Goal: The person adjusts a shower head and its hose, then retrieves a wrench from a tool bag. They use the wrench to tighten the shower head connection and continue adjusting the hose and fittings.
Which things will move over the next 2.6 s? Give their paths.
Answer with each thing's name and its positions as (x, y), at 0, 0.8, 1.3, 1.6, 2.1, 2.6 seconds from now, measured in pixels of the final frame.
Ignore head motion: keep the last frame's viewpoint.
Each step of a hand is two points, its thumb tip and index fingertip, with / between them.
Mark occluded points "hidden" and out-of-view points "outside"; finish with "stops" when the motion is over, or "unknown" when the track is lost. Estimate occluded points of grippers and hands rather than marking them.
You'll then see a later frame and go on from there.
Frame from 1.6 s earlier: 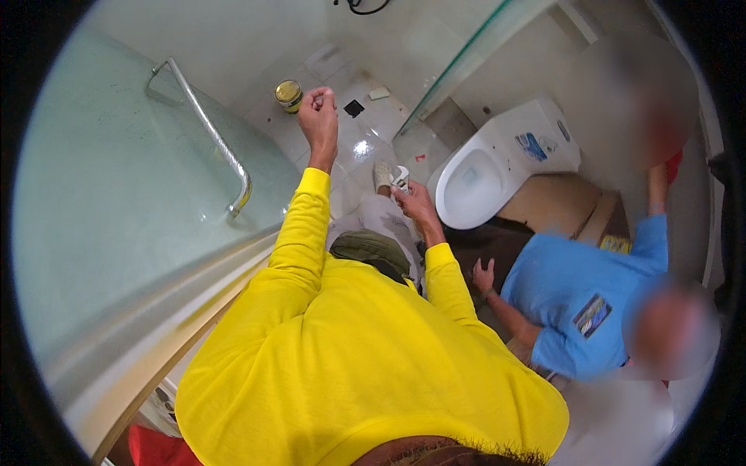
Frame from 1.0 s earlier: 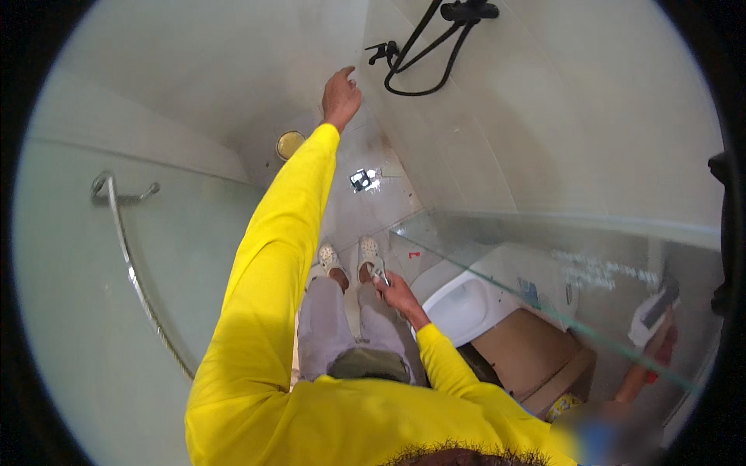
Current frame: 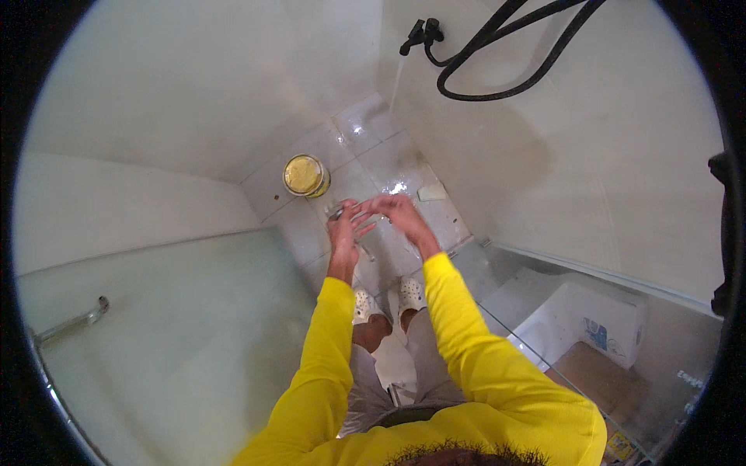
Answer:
silver adjustable wrench: (342, 213) (336, 240) (347, 231) (345, 223) (346, 216) (353, 202)
black faucet lever: (416, 28) (416, 28) (416, 28) (416, 28) (421, 26) (431, 34)
left hand: (347, 200)/(354, 200) (327, 215)/(335, 213) (338, 203)/(344, 201) (341, 196)/(343, 196) (340, 190)/(340, 191) (343, 189)/(341, 185)
right hand: (377, 204)/(371, 202) (389, 69)/(389, 66) (396, 61)/(393, 62) (402, 65)/(402, 60) (387, 37)/(395, 27) (394, 171)/(394, 169)

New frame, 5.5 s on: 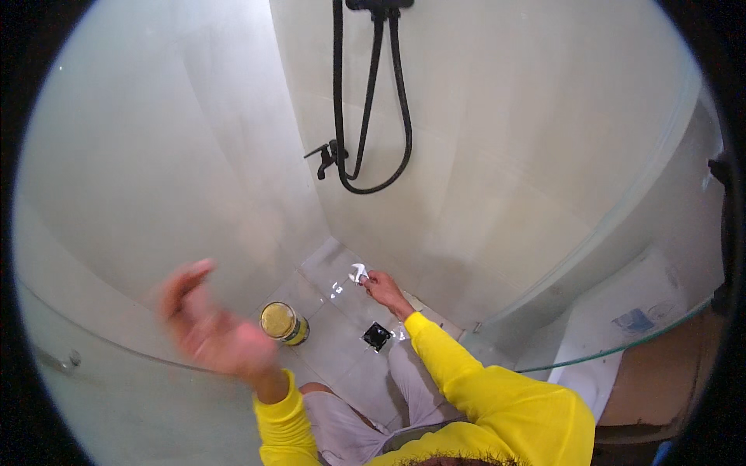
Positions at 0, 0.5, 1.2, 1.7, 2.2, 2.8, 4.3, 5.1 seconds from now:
silver adjustable wrench: (366, 280) (402, 183) (409, 123) (410, 123) (376, 105) (371, 112) (384, 87) (385, 87)
long black shower hose: (340, 157) (340, 157) (333, 139) (323, 137) (318, 98) (313, 80) (315, 21) outside
left hand: (210, 306)/(195, 273) (330, 170)/(324, 163) (346, 79)/(330, 72) (333, 99)/(331, 97) (343, 58)/(338, 58) (339, 50)/(339, 54) (338, 46)/(337, 55) (339, 44)/(336, 52)
right hand: (363, 277)/(367, 283) (399, 177)/(394, 195) (403, 91)/(397, 103) (402, 97)/(395, 111) (374, 72)/(366, 83) (373, 76)/(367, 89) (371, 66)/(371, 79) (365, 60)/(370, 74)

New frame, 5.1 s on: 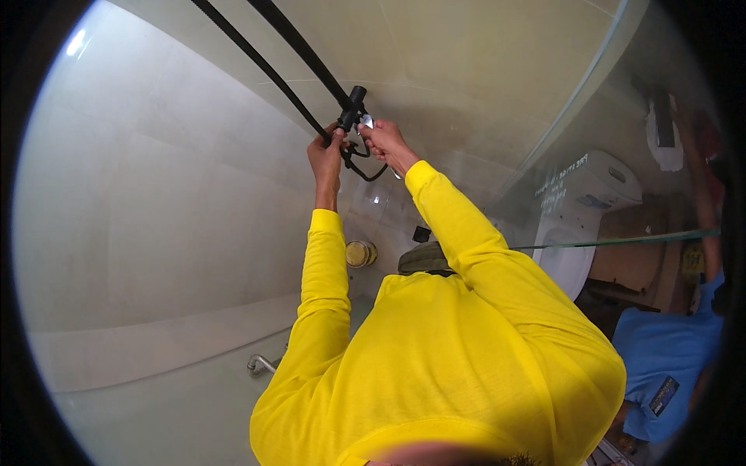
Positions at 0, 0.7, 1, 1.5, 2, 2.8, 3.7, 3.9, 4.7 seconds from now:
silver adjustable wrench: (378, 140) (375, 142) (359, 152) (358, 156) (379, 136) (383, 138) (380, 125) (381, 127) (378, 145)
left hand: (340, 129)/(337, 125) (340, 130)/(337, 124) (340, 130)/(338, 125) (322, 133)/(333, 125) (347, 134)/(344, 128) (355, 127)/(353, 130) (359, 124)/(353, 125) (357, 125)/(352, 125) (352, 128)/(352, 127)
right hand: (358, 126)/(365, 133) (358, 122)/(361, 131) (355, 126)/(354, 134) (354, 134)/(351, 138) (367, 127)/(371, 136) (367, 125)/(368, 132) (372, 118)/(376, 126) (371, 121)/(375, 131) (365, 125)/(360, 135)

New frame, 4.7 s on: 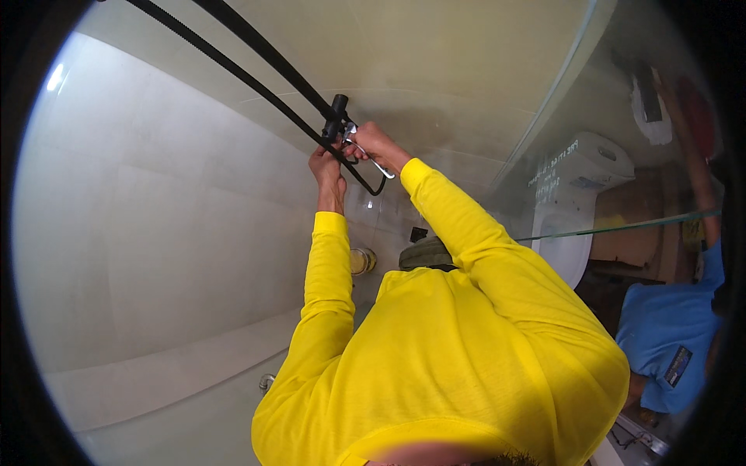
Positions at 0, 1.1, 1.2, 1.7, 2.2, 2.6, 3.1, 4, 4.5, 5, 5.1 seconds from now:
silver adjustable wrench: (366, 153) (361, 157) (352, 163) (358, 178) (369, 136) (361, 136) (339, 165) (364, 134) (340, 164) (373, 146) (375, 143)
right hand: (351, 134)/(347, 144) (347, 135)/(345, 140) (343, 138)/(342, 140) (353, 152)/(356, 150) (358, 131)/(360, 134) (354, 132)/(355, 134) (337, 145)/(342, 143) (355, 132)/(359, 135) (337, 147)/(341, 144) (356, 135)/(356, 137) (355, 132)/(356, 136)

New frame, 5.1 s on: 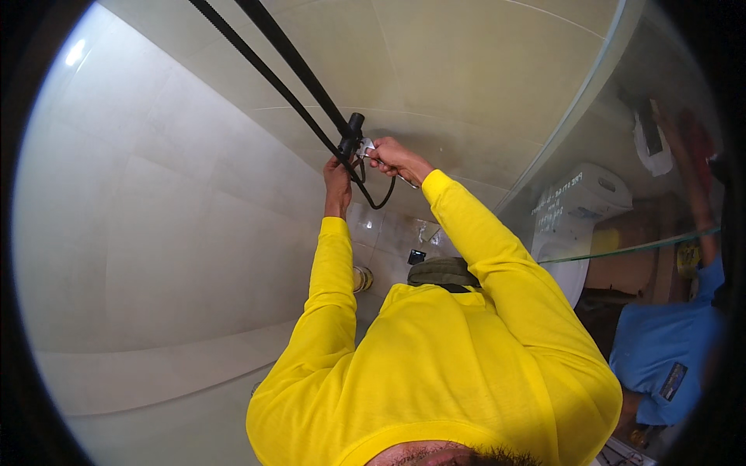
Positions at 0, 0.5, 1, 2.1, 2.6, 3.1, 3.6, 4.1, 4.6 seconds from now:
silver adjustable wrench: (386, 164) (382, 156) (359, 184) (429, 239) (435, 247) (436, 249) (439, 253) stops
left hand: (350, 154)/(352, 147) (348, 155)/(350, 150) (344, 151)/(351, 148) (361, 143)/(355, 139) stops
right hand: (367, 152)/(368, 155) (367, 150)/(369, 153) (355, 161)/(358, 158) (421, 224)/(424, 221) (429, 231)/(432, 229) (429, 234)/(432, 233) (432, 238)/(434, 236) stops

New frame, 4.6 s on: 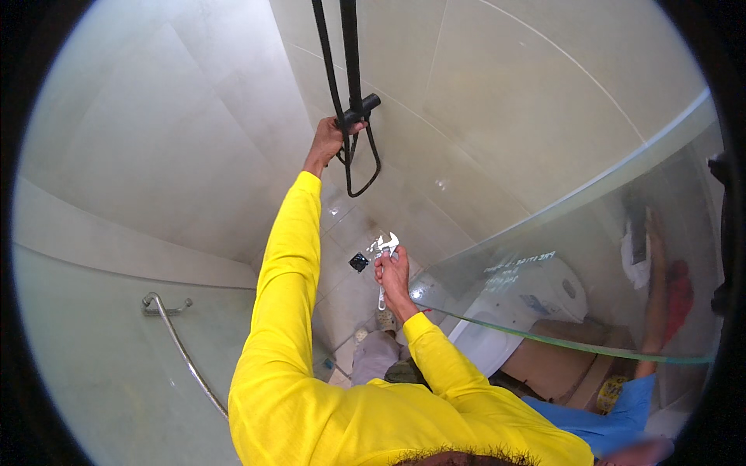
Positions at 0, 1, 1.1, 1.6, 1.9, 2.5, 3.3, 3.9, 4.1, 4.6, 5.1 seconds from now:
silver adjustable wrench: (384, 268) (390, 272) (390, 272) (393, 272) (394, 271) (396, 271) (399, 273) (403, 274) stops
right hand: (383, 251)/(386, 249) (389, 255)/(393, 253) (391, 255)/(394, 253) (394, 255)/(398, 253) (394, 255)/(399, 252) (397, 255)/(401, 254) (399, 257)/(403, 255) (402, 258)/(405, 257) stops

